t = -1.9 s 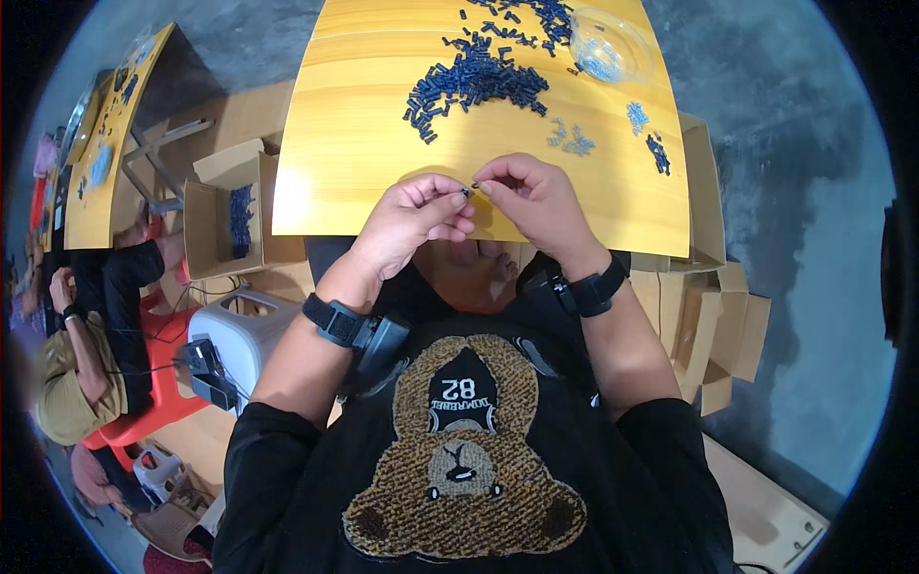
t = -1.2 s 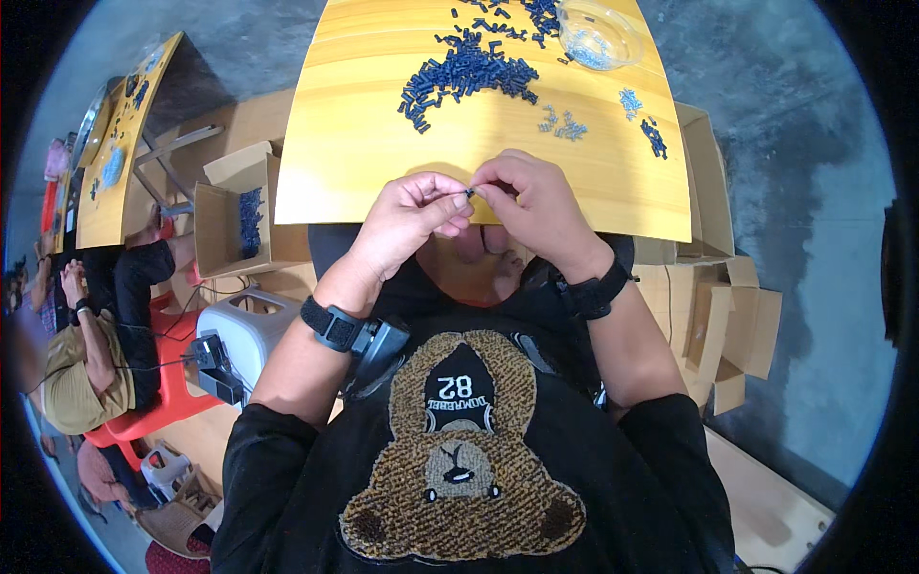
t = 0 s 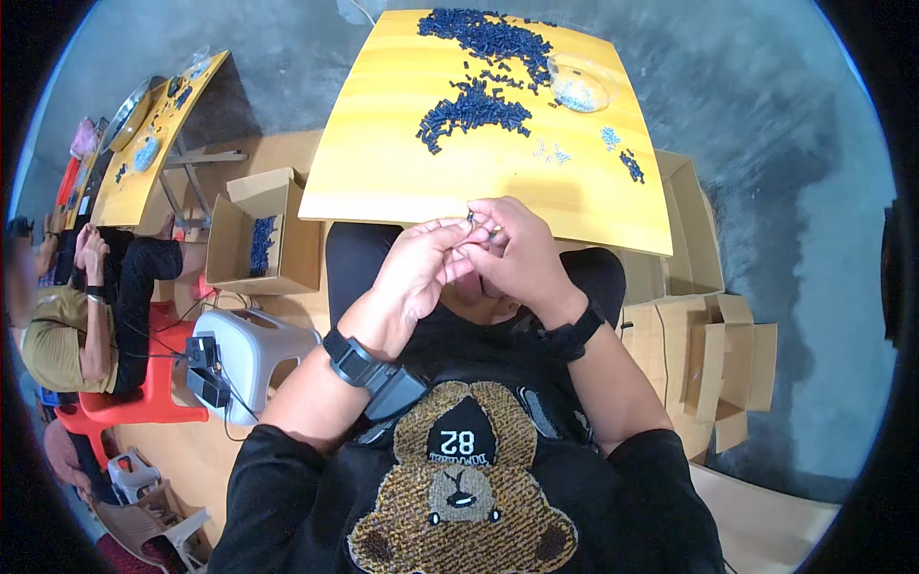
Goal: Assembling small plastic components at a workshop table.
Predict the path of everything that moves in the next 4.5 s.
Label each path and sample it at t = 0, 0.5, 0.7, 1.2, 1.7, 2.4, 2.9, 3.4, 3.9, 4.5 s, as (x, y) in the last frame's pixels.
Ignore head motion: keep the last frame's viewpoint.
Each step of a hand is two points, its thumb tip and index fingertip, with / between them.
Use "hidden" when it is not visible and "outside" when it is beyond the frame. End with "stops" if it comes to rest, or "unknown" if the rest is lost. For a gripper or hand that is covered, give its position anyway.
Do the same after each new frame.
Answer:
small dark blue plastic tube: (470, 217) (478, 226) (476, 227) (480, 234) (484, 239) hidden hidden hidden (486, 239) hidden
left hand: (461, 222)/(478, 222) (470, 230)/(483, 232) (471, 229)/(483, 232) (467, 235)/(477, 238) (474, 239)/(487, 242) (476, 238)/(486, 241) (477, 238)/(484, 240) (476, 238)/(483, 239) (476, 236)/(489, 237) (450, 239)/(461, 240)
right hand: (477, 244)/(477, 211) (481, 247)/(481, 220) (481, 246)/(481, 221) (480, 247)/(480, 232) (488, 246)/(490, 233) (488, 249)/(496, 248) (487, 252)/(495, 251) (486, 249)/(494, 246) (488, 249)/(493, 229) (471, 244)/(476, 224)

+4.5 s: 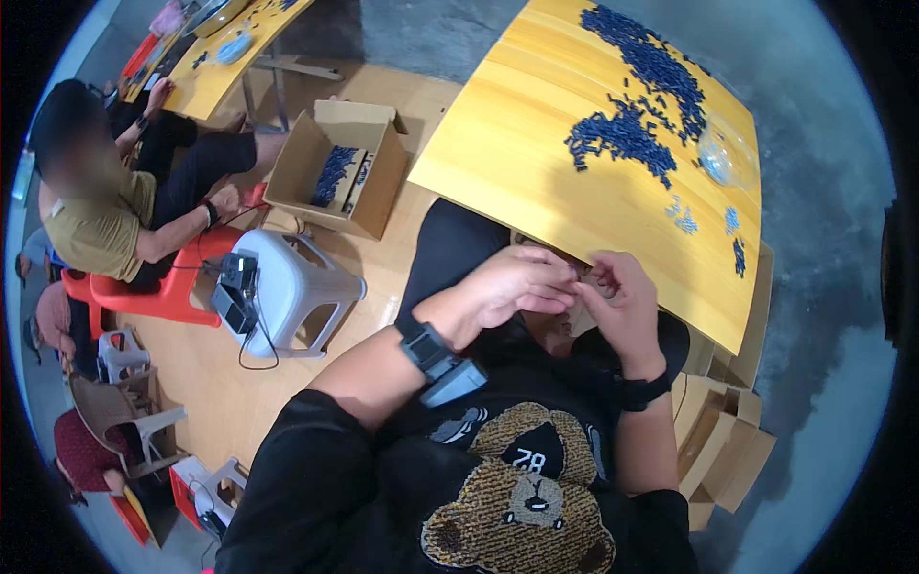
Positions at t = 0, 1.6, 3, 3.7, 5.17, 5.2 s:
small dark blue plastic tube: hidden hidden hidden (595, 158) (593, 243) (594, 245)
left hand: (565, 270)/(572, 272) (416, 152)/(425, 142) (556, 186)/(563, 181) unknown
right hand: (584, 284)/(596, 265) (605, 246)/(610, 238) (593, 151)/(595, 153) (600, 162)/(605, 161) (631, 269)/(633, 254) (630, 270)/(633, 253)

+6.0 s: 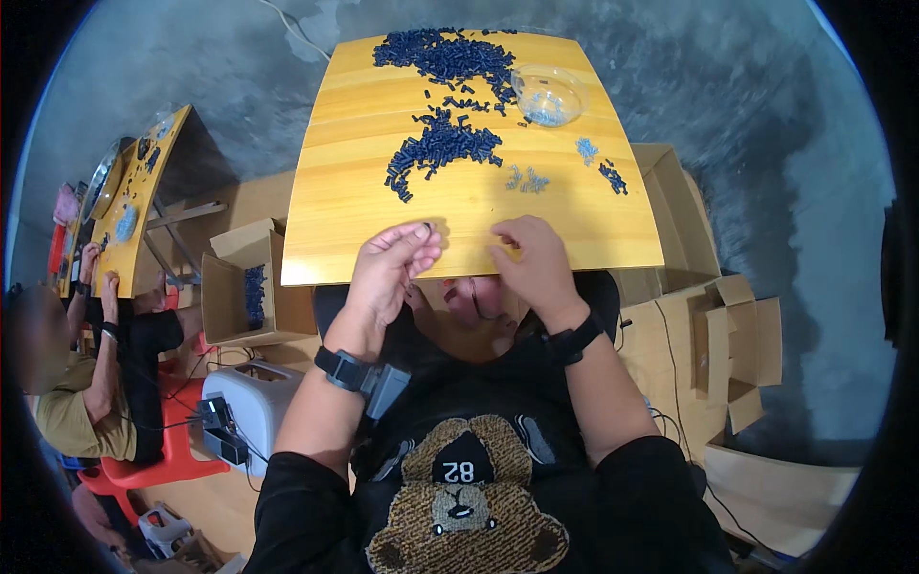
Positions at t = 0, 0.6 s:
right hand: (496, 249)/(500, 236) (521, 191)/(520, 189)

